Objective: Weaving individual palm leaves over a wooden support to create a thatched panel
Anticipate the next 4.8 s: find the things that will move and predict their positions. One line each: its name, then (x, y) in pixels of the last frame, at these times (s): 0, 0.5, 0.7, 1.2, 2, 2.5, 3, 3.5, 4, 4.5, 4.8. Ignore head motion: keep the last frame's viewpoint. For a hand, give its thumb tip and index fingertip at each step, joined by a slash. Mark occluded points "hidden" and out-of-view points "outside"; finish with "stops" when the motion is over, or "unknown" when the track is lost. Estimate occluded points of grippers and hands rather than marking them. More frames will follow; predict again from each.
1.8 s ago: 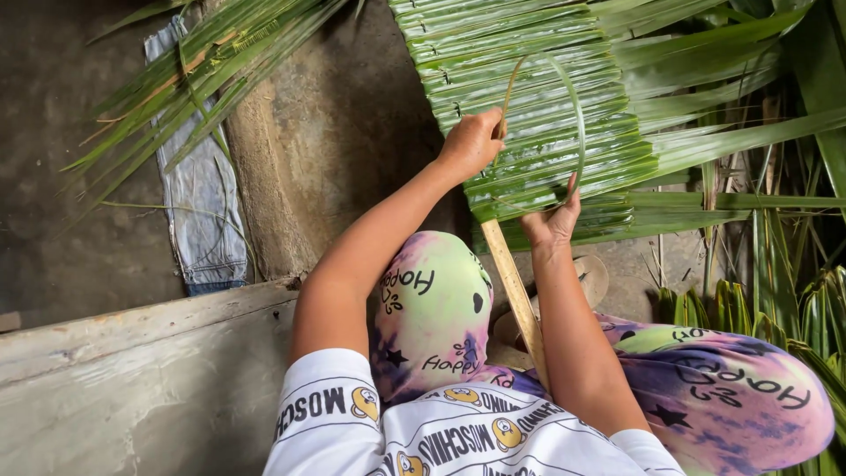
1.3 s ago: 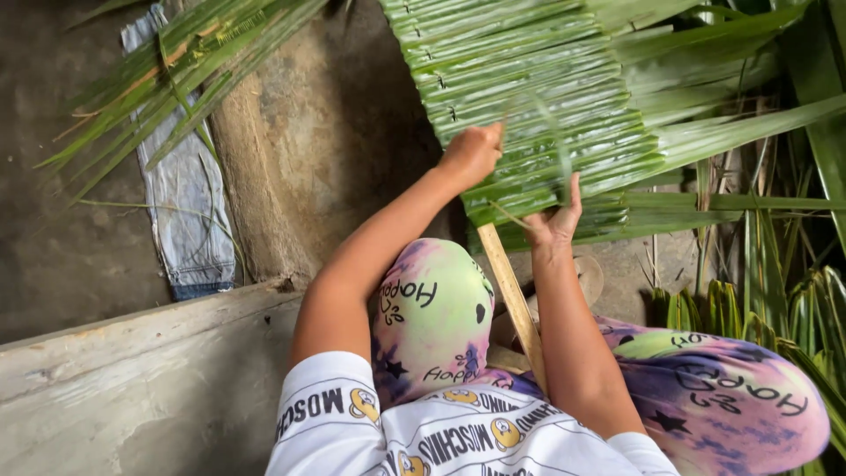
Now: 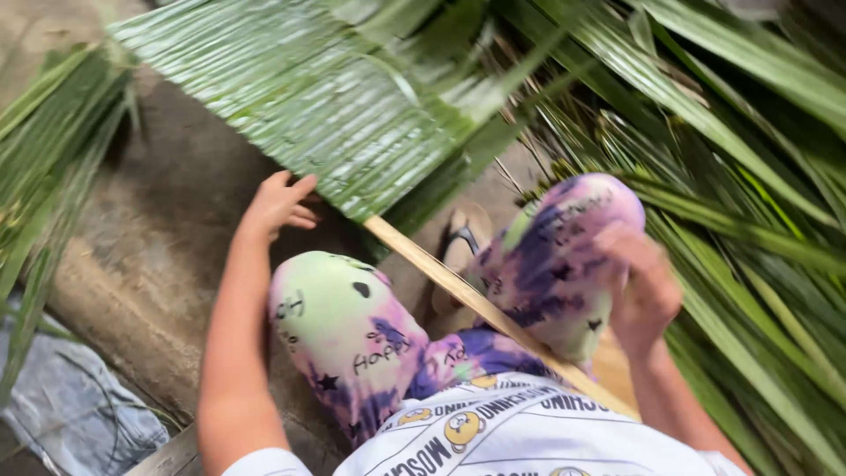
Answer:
thatched palm panel on wooden stick: (317, 99) (316, 92) (327, 86) (300, 128) (326, 144) (341, 142) (295, 113) (296, 104) stops
long pale green palm leaf: hidden hidden hidden hidden hidden hidden hidden (716, 324) (712, 321) (716, 330) (766, 331)
left hand: (313, 178)/(302, 179) (316, 194)/(289, 176) (319, 195)/(289, 172) (280, 225)/(260, 189) (324, 183)/(322, 184) (324, 192)/(298, 168) (290, 189)/(269, 168) (287, 191)/(266, 164) (285, 186)/(266, 158) stops
right hand: (596, 262)/(596, 244) (564, 249)/(559, 259) (553, 242)/(547, 249) (559, 228)/(554, 230) (474, 158)/(473, 142) (589, 157)/(597, 137) (617, 225)/(630, 204) (605, 229)/(621, 207) (637, 221)/(638, 205) (584, 256)/(597, 233) (579, 237)/(601, 227)

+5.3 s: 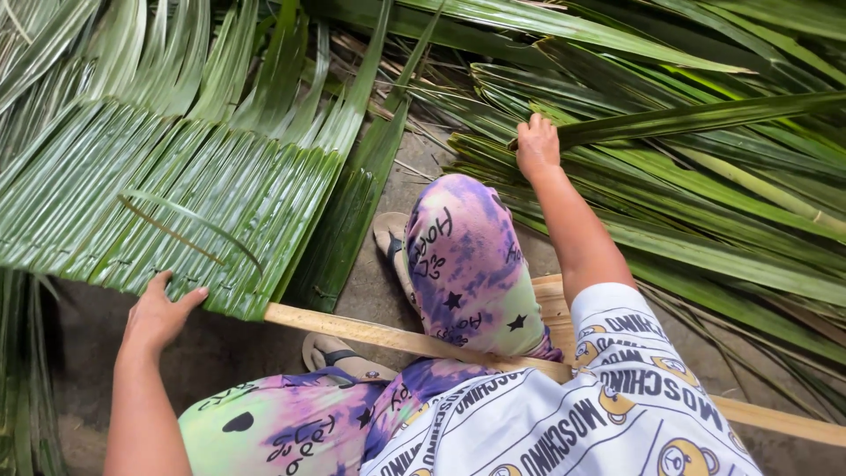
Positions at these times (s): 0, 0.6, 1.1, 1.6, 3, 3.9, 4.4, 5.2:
thatched palm panel on wooden stick: (161, 205) (162, 205) (166, 210) (177, 203) (157, 204) (11, 465) outside outside
pair of long green palm leaves: hidden hidden hidden hidden (680, 233) (455, 8) (405, 84) (245, 327)
left hand: (201, 296)/(164, 275) (198, 296)/(164, 275) (201, 298)/(166, 278) (197, 295)/(161, 276) (194, 295)/(158, 274) (202, 259)/(172, 245) (111, 268)/(53, 260) (225, 368)/(222, 285)
right hand: (526, 139)/(525, 129) (553, 124)/(548, 106) (614, 158)/(614, 141) (575, 168)/(583, 148) (516, 189)/(524, 171) (482, 47)/(485, 21) unknown

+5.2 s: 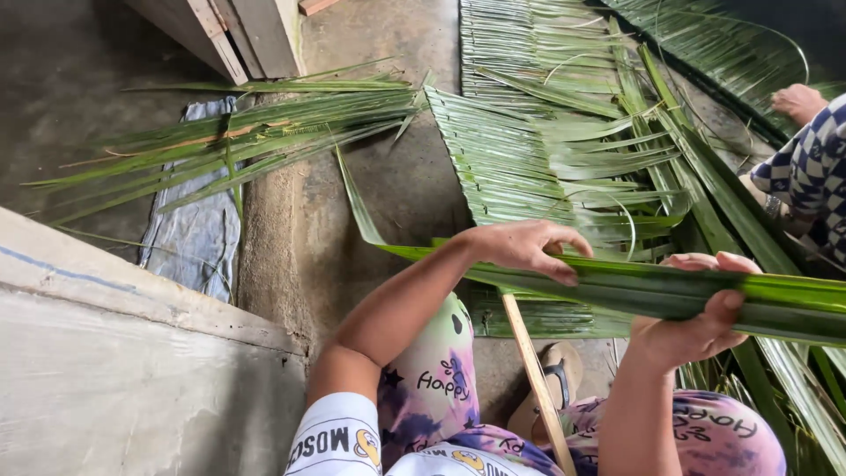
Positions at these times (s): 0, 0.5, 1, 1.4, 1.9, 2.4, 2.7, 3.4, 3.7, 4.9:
thatched palm panel on wooden stick: (505, 178) (505, 178) (506, 167) (544, 154) (544, 174) (556, 180) stops
pair of long green palm leaves: (634, 288) (585, 257) (581, 282) (570, 279) (522, 274) (526, 289) (522, 281) (499, 276) stops
left hand: (577, 280)/(592, 251) (558, 261)/(560, 253) (564, 288)/(566, 272) (543, 280)/(547, 269) (507, 284)/(505, 271) (510, 297)/(504, 281) (507, 297)/(504, 279) (515, 269)/(519, 256) (520, 269)/(524, 252) (521, 273)/(529, 258)
right hand: (746, 303)/(734, 260) (657, 322)/(642, 313) (530, 347)/(527, 354) (516, 301)/(518, 308) (509, 306)/(531, 291) (552, 283)/(561, 278) (548, 288)/(553, 287) (557, 293)/(555, 295) (550, 293)/(547, 291) (540, 291)/(541, 292)

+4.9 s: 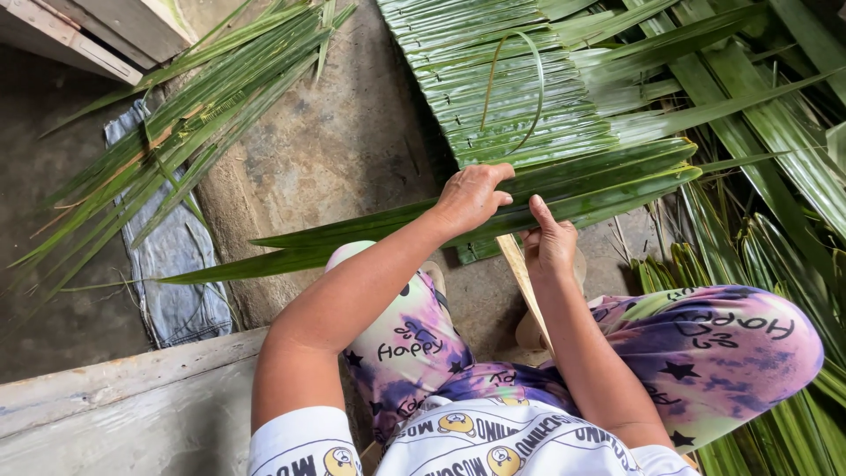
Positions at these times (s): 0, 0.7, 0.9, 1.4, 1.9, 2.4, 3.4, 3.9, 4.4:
pair of long green palm leaves: (482, 212) (427, 232) (434, 222) (411, 226) (417, 226) (407, 222) (412, 218) (407, 225) (408, 225)
left hand: (507, 199)/(512, 178) (465, 205)/(462, 195) (463, 198)/(461, 189) (462, 193)/(458, 184) (463, 197)/(459, 188) (458, 195)/(454, 181) (451, 196)/(447, 184) stops
right hand: (540, 205)/(543, 205) (545, 181)/(552, 194) (542, 175)/(548, 186) (542, 175)/(549, 185) (543, 173)/(556, 186) (525, 177)/(529, 192) (495, 181)/(497, 191) stops

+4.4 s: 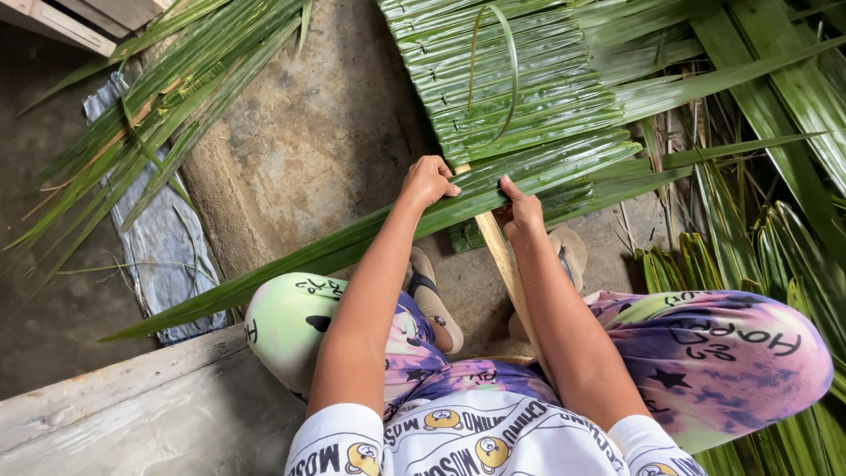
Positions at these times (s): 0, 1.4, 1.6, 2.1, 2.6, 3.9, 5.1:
pair of long green palm leaves: (410, 218) (490, 184) (494, 180) (546, 156) (548, 169) (554, 160) (557, 153)
left hand: (456, 194)/(450, 182) (489, 168)/(474, 169) (485, 166)/(472, 166) (481, 166)/(470, 166) (477, 169)/(470, 175) (458, 143)/(458, 165) (458, 160)/(467, 184)
right hand: (503, 174)/(509, 185) (506, 175)/(509, 199) (526, 156)/(518, 179) (567, 133)/(562, 149) (558, 142)/(560, 157) (563, 140)/(571, 162) (564, 136)/(567, 154)

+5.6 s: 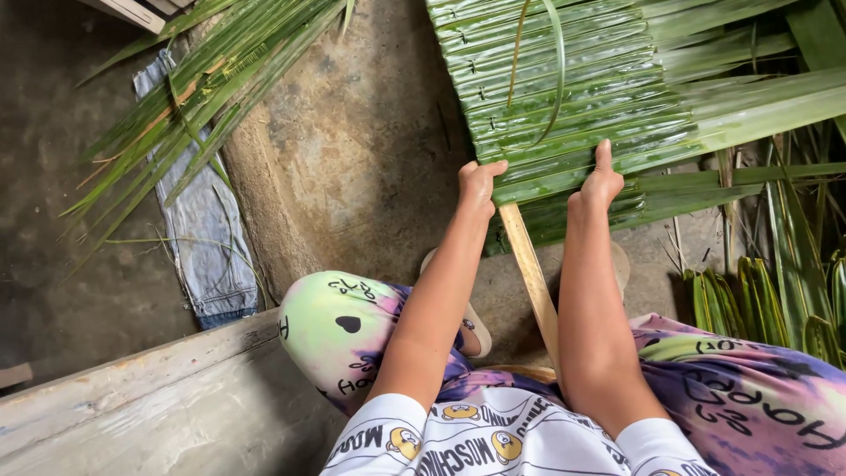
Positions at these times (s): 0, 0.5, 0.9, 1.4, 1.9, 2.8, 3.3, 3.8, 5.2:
thatched palm panel on wooden stick: (555, 86) (550, 89) (551, 87) (543, 87) (540, 85) (538, 87) (541, 87) (538, 82) (529, 91)
thin looped stitching strip: (550, 7) (550, 7) (550, 7) (550, 7) (550, 7) (553, 17) (512, 87) (532, 156) (556, 177)
pair of long green palm leaves: (595, 161) (588, 166) (590, 165) (588, 164) (588, 163) (582, 178) (583, 167) stops
left hand: (505, 163)/(493, 163) (508, 164)/(493, 161) (514, 165)/(498, 159) (515, 161)/(500, 153) (511, 163)/(496, 154) (507, 106)/(500, 105) (484, 129)/(484, 126) (500, 156)/(496, 156) (503, 157)/(497, 159)
right hand: (607, 131)/(598, 151) (594, 135)/(585, 146) (595, 127)/(587, 147) (534, 147)/(532, 162) (536, 151)/(540, 169) (523, 164)/(536, 183) (525, 159)/(531, 170) stops

